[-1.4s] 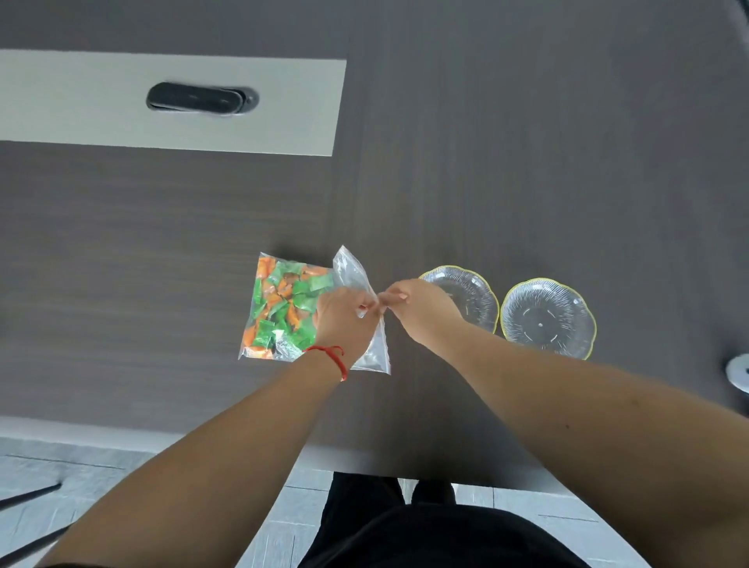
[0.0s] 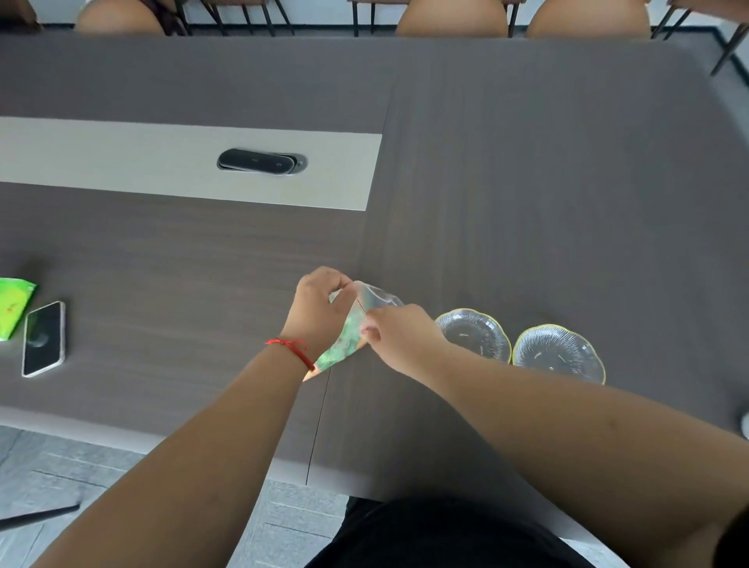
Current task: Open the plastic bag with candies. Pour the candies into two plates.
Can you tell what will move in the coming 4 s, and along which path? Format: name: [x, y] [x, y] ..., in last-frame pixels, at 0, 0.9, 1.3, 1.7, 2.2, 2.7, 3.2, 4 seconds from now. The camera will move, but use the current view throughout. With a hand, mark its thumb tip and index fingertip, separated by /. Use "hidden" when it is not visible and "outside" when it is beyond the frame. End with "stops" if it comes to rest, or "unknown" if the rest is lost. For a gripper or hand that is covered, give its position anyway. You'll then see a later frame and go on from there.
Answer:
clear plastic zip bag: [353, 324] [380, 323] [393, 328] [410, 316] [413, 317] [416, 318] [413, 315] [398, 317]
left hand: [352, 283]/[354, 298] [276, 339]/[283, 341] [277, 310]/[301, 313] [323, 275]/[332, 289] [332, 260]/[344, 270] [342, 260]/[355, 267] [337, 258]/[349, 265] [313, 266]/[326, 269]
right hand: [363, 327]/[364, 319] [412, 257]/[418, 275] [477, 289]/[469, 300] [497, 303]/[496, 305] [504, 312]/[497, 314] [507, 321]/[504, 322] [507, 314]/[502, 316] [497, 313]/[488, 314]

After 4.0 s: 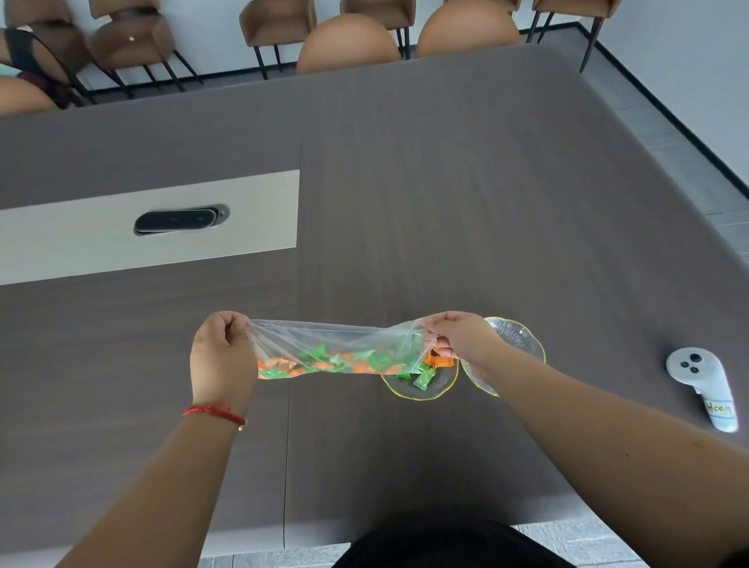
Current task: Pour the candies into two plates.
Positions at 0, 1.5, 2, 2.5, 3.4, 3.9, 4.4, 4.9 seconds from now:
clear plastic zip bag: [338, 349] [347, 340] [358, 339] [359, 338] [335, 353] [401, 333] [476, 324] [503, 316]
left hand: [231, 324]/[246, 323] [233, 316]/[252, 315] [256, 301]/[271, 303] [261, 295]/[277, 298] [217, 333]/[231, 330] [296, 294]/[309, 296] [399, 267]/[411, 272] [457, 239]/[470, 248]
right hand: [428, 323]/[421, 326] [438, 310]/[434, 322] [444, 321]/[441, 328] [442, 324]/[439, 331] [423, 310]/[421, 319] [503, 303]/[498, 310] [573, 340]/[562, 341] [584, 358]/[582, 356]

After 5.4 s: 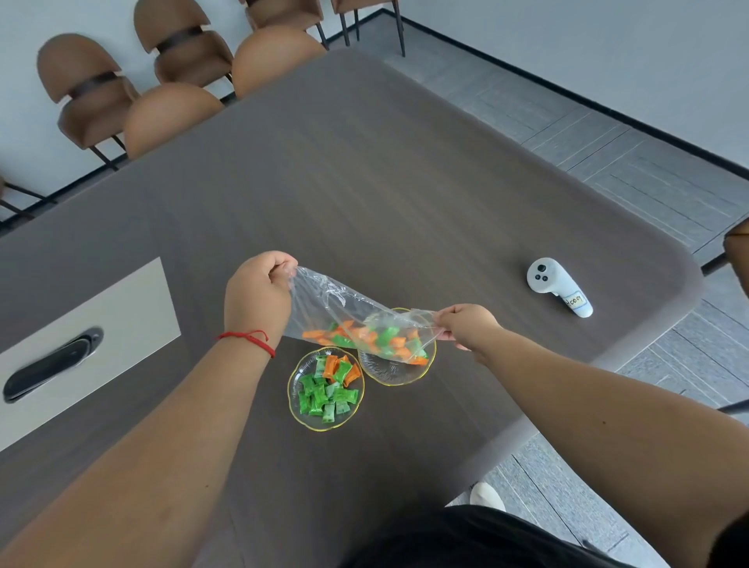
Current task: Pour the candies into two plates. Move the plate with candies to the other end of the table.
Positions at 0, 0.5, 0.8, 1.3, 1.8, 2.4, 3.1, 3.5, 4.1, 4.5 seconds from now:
clear plastic zip bag: [351, 319] [353, 312] [351, 306] [361, 290] [380, 289] [375, 288] [380, 291] [343, 282] [297, 288] [316, 303]
left hand: [279, 267]/[296, 269] [297, 249]/[314, 251] [312, 236]/[328, 242] [325, 214]/[337, 226] [373, 213]/[382, 219] [336, 243]/[356, 223] [356, 236]/[385, 209] [280, 239]/[290, 239] [176, 355]/[199, 332] [242, 357]/[245, 359]
right hand: [443, 321]/[437, 322] [431, 328]/[427, 327] [429, 330]/[426, 328] [451, 322]/[439, 322] [448, 331]/[436, 332] [434, 331]/[430, 334] [447, 339]/[438, 340] [438, 315]/[431, 312] [364, 256]/[359, 257] [369, 287]/[368, 285]

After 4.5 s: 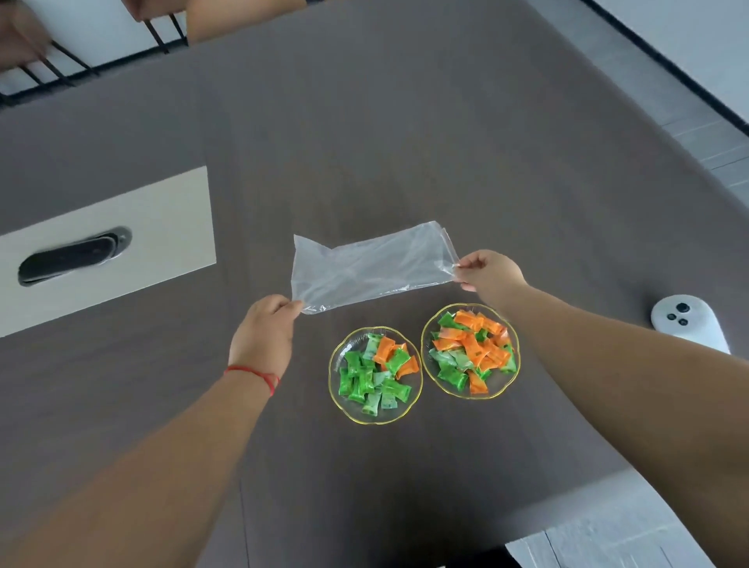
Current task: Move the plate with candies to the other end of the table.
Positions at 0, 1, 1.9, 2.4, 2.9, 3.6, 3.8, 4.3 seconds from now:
clear plastic zip bag: [372, 267] [390, 275] stops
gold-rimmed glass plate: [376, 375] [376, 374] [276, 363] [150, 293] [130, 240] [149, 220] stops
gold-rimmed glass plate: [470, 351] [470, 352] [413, 353] [280, 271] [213, 209] [212, 197] stops
left hand: [291, 317]/[294, 320] [337, 369]/[334, 386] [227, 371]/[236, 389] [97, 304]/[115, 318] [90, 252]/[106, 267] [124, 234]/[133, 243] stops
right hand: [458, 272]/[457, 270] [476, 308]/[482, 307] [442, 307]/[451, 323] [321, 227]/[335, 246] [256, 181]/[267, 200] [247, 181]/[254, 195] stops

